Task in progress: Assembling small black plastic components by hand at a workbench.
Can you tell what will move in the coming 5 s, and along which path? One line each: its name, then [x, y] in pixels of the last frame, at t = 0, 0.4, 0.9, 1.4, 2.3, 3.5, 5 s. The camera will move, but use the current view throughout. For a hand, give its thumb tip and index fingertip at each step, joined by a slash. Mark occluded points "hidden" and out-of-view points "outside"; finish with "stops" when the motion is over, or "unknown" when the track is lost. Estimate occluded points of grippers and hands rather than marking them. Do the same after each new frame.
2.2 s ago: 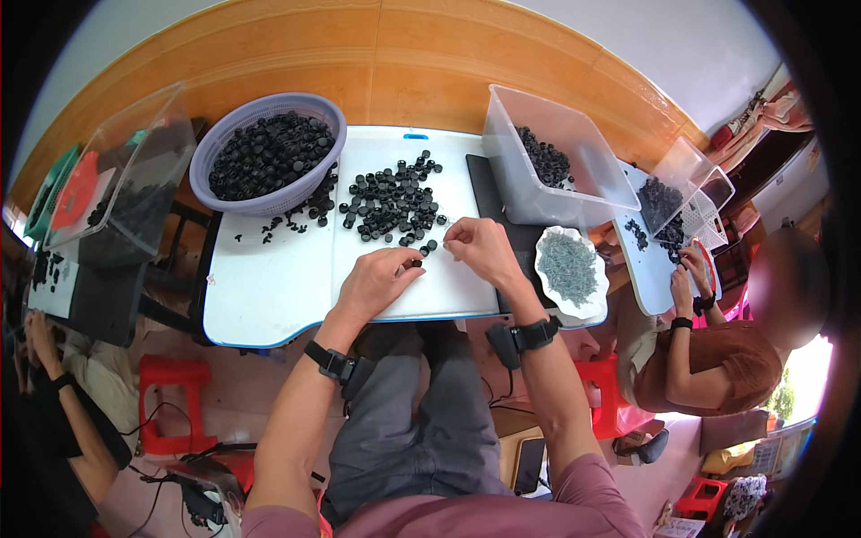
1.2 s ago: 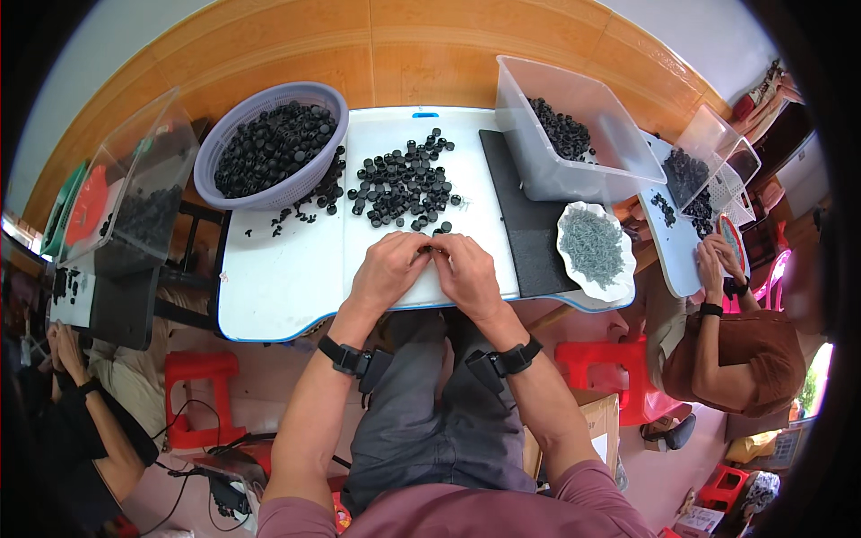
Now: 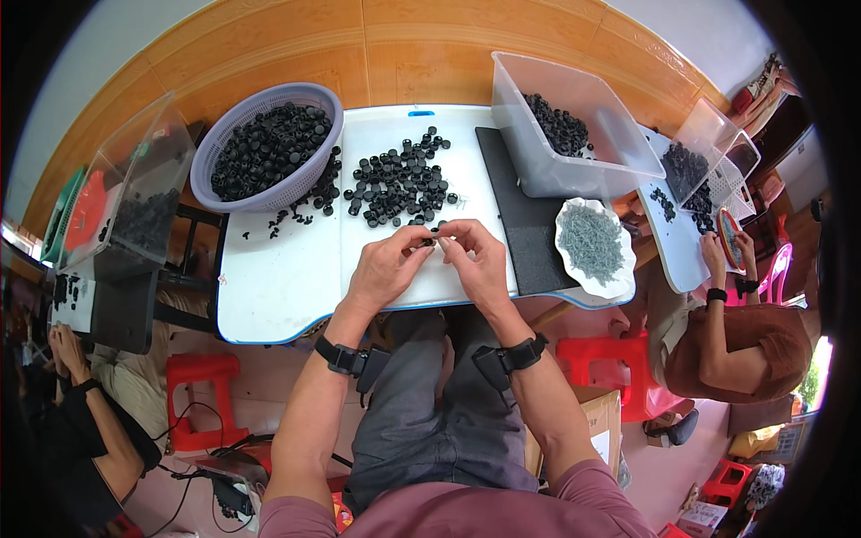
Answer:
left hand: [428, 250]/[427, 232] [430, 254]/[434, 239] [431, 253]/[431, 236] [422, 244]/[424, 231] [416, 247]/[410, 234] [423, 248]/[423, 227] [426, 249]/[423, 235]

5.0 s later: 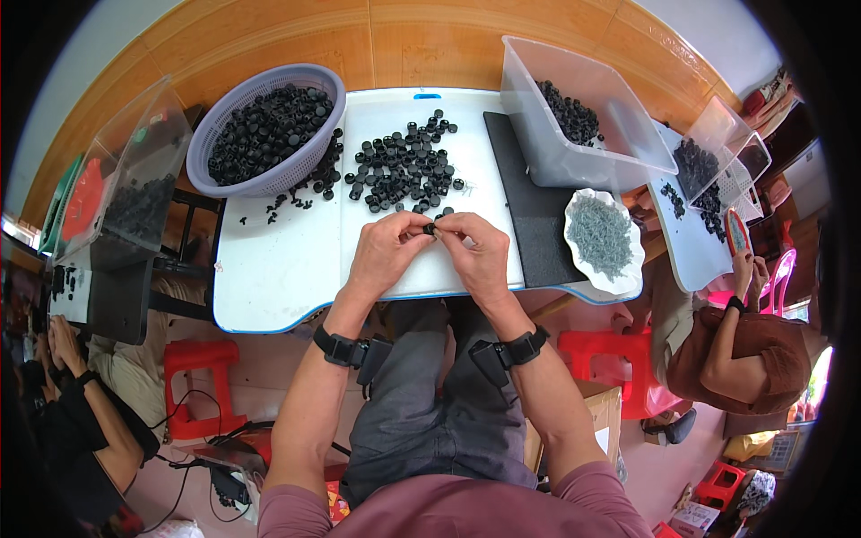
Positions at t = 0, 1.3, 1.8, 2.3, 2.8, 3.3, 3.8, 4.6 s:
left hand: [429, 237]/[427, 222] [427, 237]/[427, 222] [428, 240]/[425, 221] [427, 236]/[428, 223] [428, 235]/[426, 225] [311, 133]/[308, 114] [441, 228]/[431, 213] [433, 226]/[430, 211]
right hand: [441, 229]/[441, 223] [438, 238]/[430, 227] [437, 233]/[438, 225] [435, 232]/[435, 226] [447, 230]/[448, 225] [477, 211]/[477, 200] [466, 201]/[475, 190] [482, 191]/[478, 190]

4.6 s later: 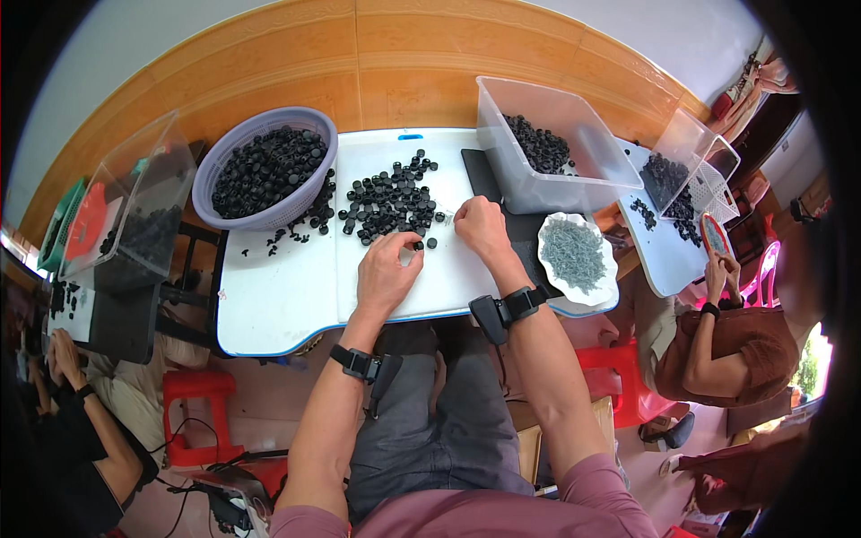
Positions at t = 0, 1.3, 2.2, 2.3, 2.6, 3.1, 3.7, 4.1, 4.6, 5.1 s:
tiny grey plastic insert: hidden hidden [445, 210] [445, 210] [433, 211] [395, 236] [395, 237] [395, 240] hidden hidden
left hand: [418, 256]/[415, 243] [395, 249]/[391, 234] [374, 249]/[378, 234] [375, 250]/[378, 235] [386, 252]/[379, 240] [393, 252]/[387, 239] [395, 250]/[388, 238] [393, 248]/[385, 237] [395, 249]/[389, 238] [401, 253]/[397, 238]
right hand: [461, 222]/[458, 222] [458, 206]/[453, 200] [451, 211]/[449, 207] [451, 211]/[449, 207] [441, 216]/[441, 210] [401, 239]/[399, 229] stops

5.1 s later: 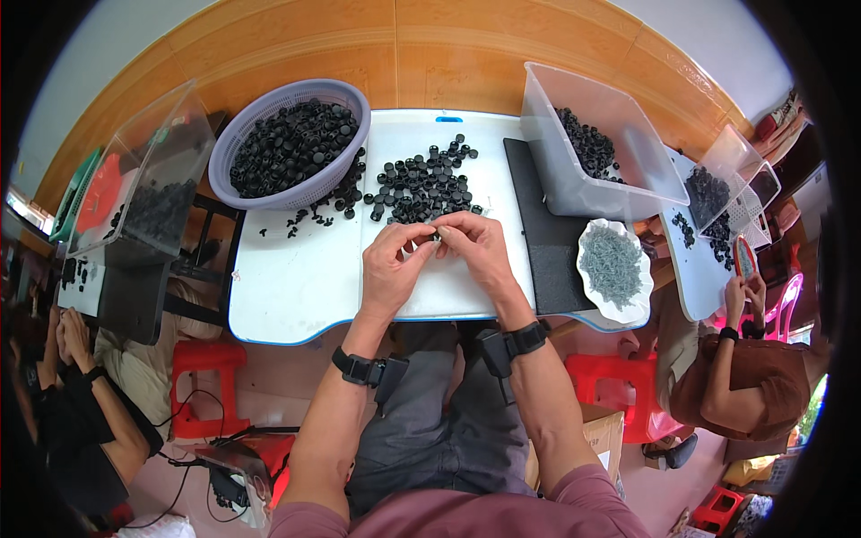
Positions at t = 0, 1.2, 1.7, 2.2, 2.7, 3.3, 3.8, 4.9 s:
tiny grey plastic insert: hidden [436, 233] [452, 214] [440, 221] [433, 228] stops
right hand: [439, 231]/[431, 227] [443, 233]/[439, 222] [454, 220]/[452, 209] [446, 227]/[444, 216] [442, 233]/[435, 221] [439, 236]/[434, 225] stops

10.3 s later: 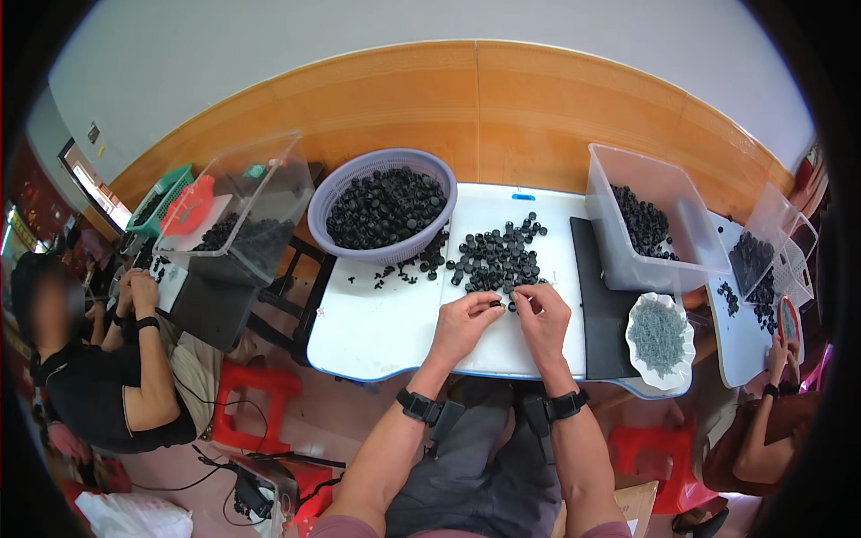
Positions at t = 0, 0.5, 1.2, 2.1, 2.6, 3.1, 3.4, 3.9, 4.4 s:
small black plastic cap: hidden hidden [471, 290] [490, 292] [495, 297] stops
tiny grey plastic insert: hidden hidden hidden [551, 279] [542, 281] [527, 286] [507, 299] stops
left hand: [500, 311]/[498, 299] [398, 198]/[387, 179] [477, 296]/[470, 281] [490, 300]/[485, 288] [498, 305]/[495, 294] stops
right hand: [517, 295]/[519, 292] [535, 276]/[536, 273] [546, 277]/[547, 272] [541, 287]/[546, 274] [538, 285]/[541, 276] [527, 294]/[531, 285] [513, 300]/[514, 294] [507, 303]/[509, 297] [506, 304]/[507, 298]

